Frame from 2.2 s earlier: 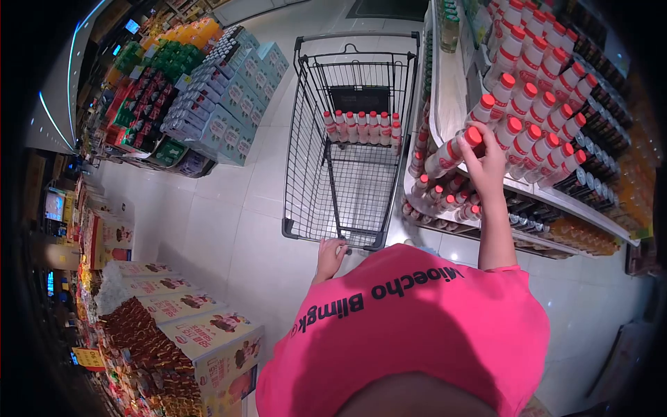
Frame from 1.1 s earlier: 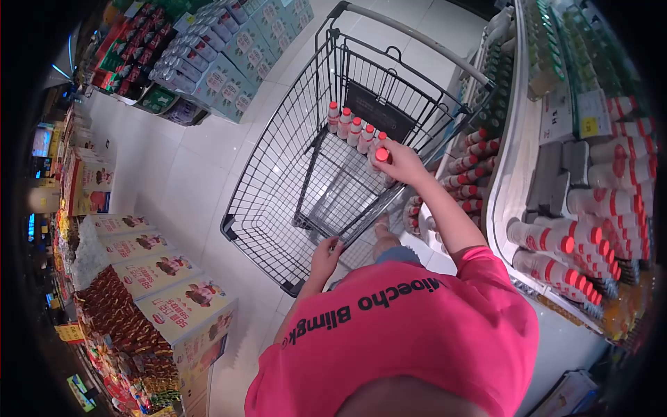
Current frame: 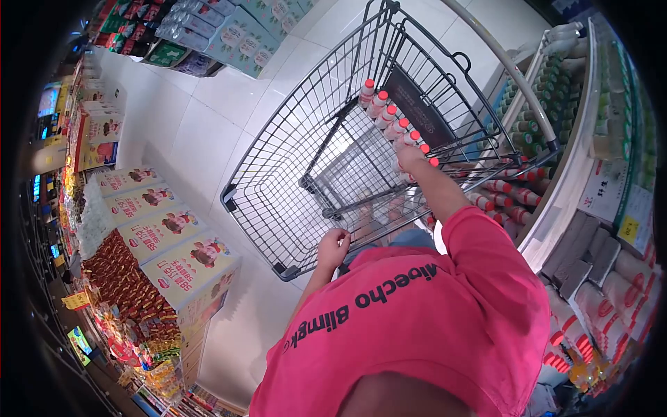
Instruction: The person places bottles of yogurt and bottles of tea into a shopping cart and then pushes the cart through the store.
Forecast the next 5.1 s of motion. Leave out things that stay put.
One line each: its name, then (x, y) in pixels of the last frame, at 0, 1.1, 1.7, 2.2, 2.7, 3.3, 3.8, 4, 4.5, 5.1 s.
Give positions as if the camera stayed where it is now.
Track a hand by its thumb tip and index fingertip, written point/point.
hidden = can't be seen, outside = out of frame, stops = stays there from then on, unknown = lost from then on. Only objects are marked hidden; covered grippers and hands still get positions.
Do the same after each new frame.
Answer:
wire shopping cart: (349, 162) (379, 139) stops
red-capped yogurt bottle: (541, 318) (541, 318) (540, 318) (529, 312) (453, 130) (388, 135) (392, 140) stops
red-capped yogurt bottle: (534, 333) (534, 333) (534, 333) (530, 335) (518, 337) (490, 267) (488, 259) (487, 258) (486, 260) (486, 241)
left hand: (349, 236)/(346, 236) (387, 227)/(391, 215) (543, 340)/(558, 326) (534, 331)/(548, 322) (469, 153)/(459, 113) (396, 140)/(390, 126) (402, 141)/(395, 134) (404, 141)/(397, 135) (401, 137)/(395, 127) (477, 256)/(495, 234)
right hand: (404, 164)/(403, 160) (420, 276)/(424, 257) (522, 380)/(541, 378) (538, 360)/(550, 360) (526, 375)/(543, 372) (504, 301)/(522, 293) (494, 290)/(510, 282) (493, 286)/(507, 278) (493, 286)/(508, 277) (486, 275)/(508, 259)

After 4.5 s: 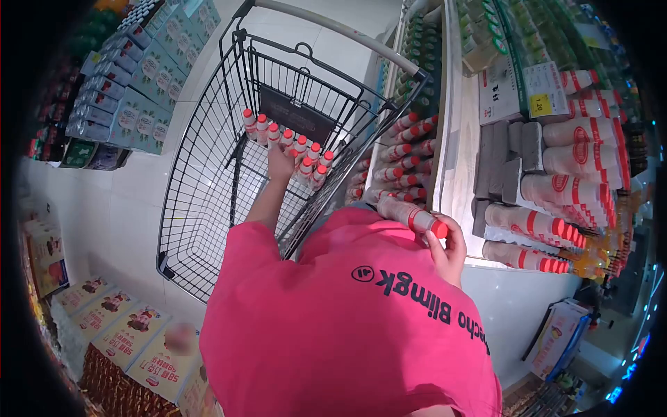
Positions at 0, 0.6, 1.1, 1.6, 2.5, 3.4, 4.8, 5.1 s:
red-capped yogurt bottle: (411, 216) (392, 193) (254, 143) (275, 155) (277, 146) stops
red-capped yogurt bottle: (539, 264) (539, 264) (539, 264) (539, 264) (539, 264) (539, 264) (533, 268) (530, 281)
left hand: (292, 152)/(284, 146) (389, 210)/(394, 181) (266, 145)/(256, 137) (286, 151)/(280, 148) (283, 159)/(262, 149) (468, 195)/(481, 172) (530, 281)/(553, 264) (531, 283)/(541, 263)
right hand: (429, 234)/(439, 218) (405, 221)/(416, 193) (400, 218)/(398, 210) (393, 218)/(386, 212) (392, 217)/(386, 210) (541, 284)/(556, 281) (542, 276)/(557, 268) (540, 288)/(552, 283)

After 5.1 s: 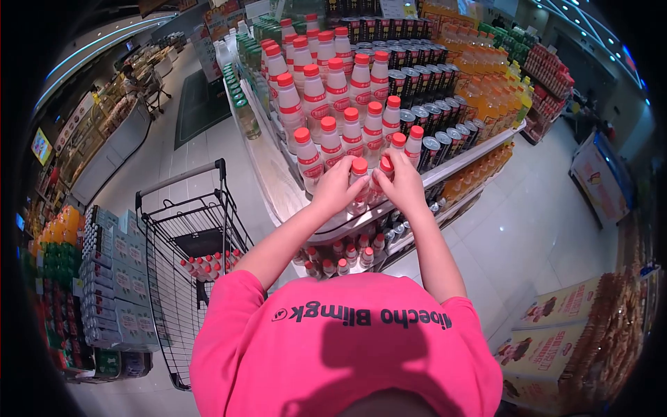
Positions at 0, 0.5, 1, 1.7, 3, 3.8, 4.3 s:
red-capped yogurt bottle: (359, 185) (319, 246) (183, 288) (187, 282) (202, 280) stops
red-capped yogurt bottle: (382, 179) (367, 196) (188, 241) (179, 269) (209, 280) hidden hidden
red-capped yogurt bottle: (396, 148) (396, 148) (396, 148) (396, 148) (396, 148) (396, 148) (389, 166)
left hand: (367, 179)/(355, 159) (314, 244)/(312, 225) (179, 292)/(164, 283) (184, 279)/(180, 279) (221, 290)/(216, 292) (225, 278)/(223, 279) (236, 294)/(223, 289)
right hand: (379, 171)/(387, 153) (375, 178)/(382, 160) (198, 233)/(191, 217) (184, 272)/(180, 268) (197, 267)/(196, 263) (392, 200)/(392, 187) (386, 146)/(392, 135)

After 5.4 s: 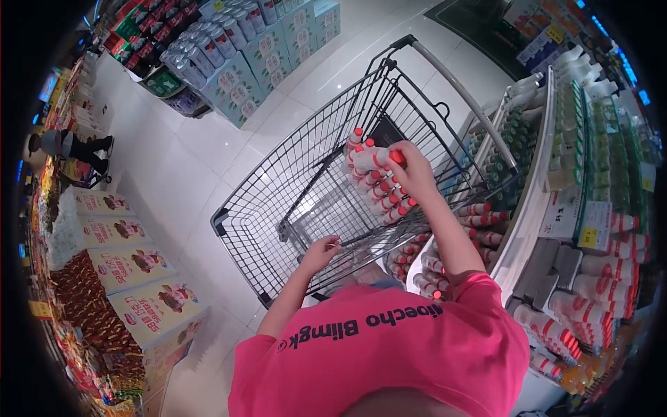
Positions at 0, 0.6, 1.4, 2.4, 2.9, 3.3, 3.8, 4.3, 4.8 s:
wire shopping cart: (339, 193) (339, 193) (332, 178) (314, 194) (307, 232) (296, 264) (268, 292) (247, 342) (246, 350)
red-capped yogurt bottle: (374, 160) (345, 159) stops
left hand: (339, 249)/(338, 240) (322, 260)/(316, 253) (313, 278)/(306, 280) (241, 241)/(238, 243) (267, 254)/(260, 248) (287, 303)/(281, 291) (245, 312)/(236, 290) (247, 395)/(243, 387) (219, 387)/(215, 386)
right hand: (390, 161)/(393, 150) (339, 142)/(340, 137) (450, 97)/(456, 87) (469, 192)/(475, 199) (438, 266)/(448, 265) (392, 329)/(405, 327) (315, 383)/(326, 375) (326, 385)/(332, 381) (300, 403)/(312, 403)

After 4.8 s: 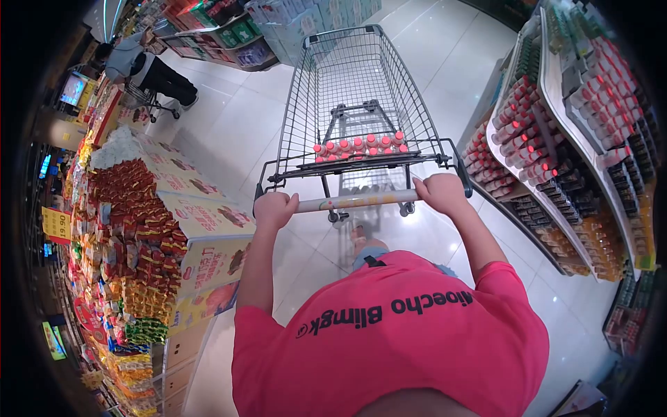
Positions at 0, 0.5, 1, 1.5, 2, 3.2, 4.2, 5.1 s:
wire shopping cart: (354, 120) (366, 108) (381, 67) (375, 29) (359, 10) outside outside (368, 1)
left hand: (296, 196)/(287, 209) (282, 163)/(273, 173) (295, 84)/(285, 92) (301, 39)/(293, 46) (289, 15)/(281, 21) outside stops
right hand: (417, 184)/(428, 198) (397, 179)/(407, 197) (390, 111)/(398, 127) (377, 48)/(385, 65) (353, 5)/(353, 5) outside outside/(380, 4) (371, 22)/(373, 28)

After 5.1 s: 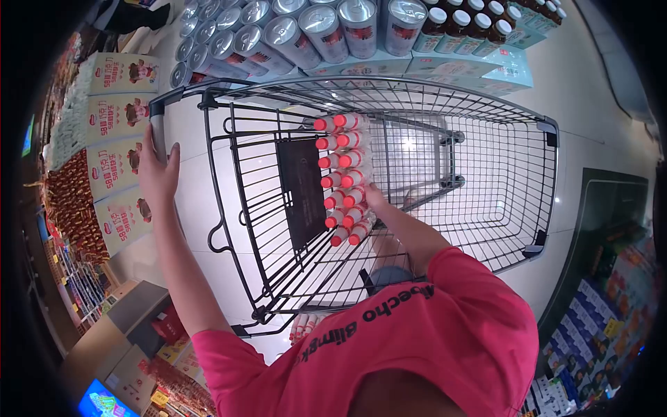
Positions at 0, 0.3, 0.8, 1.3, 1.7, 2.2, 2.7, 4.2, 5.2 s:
wire shopping cart: (375, 182) (378, 180) (390, 177) (401, 162) stops
white-capped tea bottle: (494, 36) (494, 36) (494, 36) (507, 52) (500, 50) (508, 68) (385, 119) (407, 124) (407, 124)
left hand: (172, 145)/(149, 124) (168, 149)/(147, 125) (166, 150)/(145, 134) (388, 185)/(376, 147) (440, 251)/(430, 239) (434, 208)/(409, 179) (388, 129)/(375, 120) (508, 236)/(494, 223) (544, 228)/(532, 228)
right hand: (364, 181)/(365, 182) (380, 185)/(384, 181) (551, 164)/(562, 159) (534, 49)/(543, 43) (512, 38)/(522, 40) (549, 68)/(548, 44) (389, 120)/(382, 108) (556, 253)/(555, 241) (567, 202)/(563, 197)

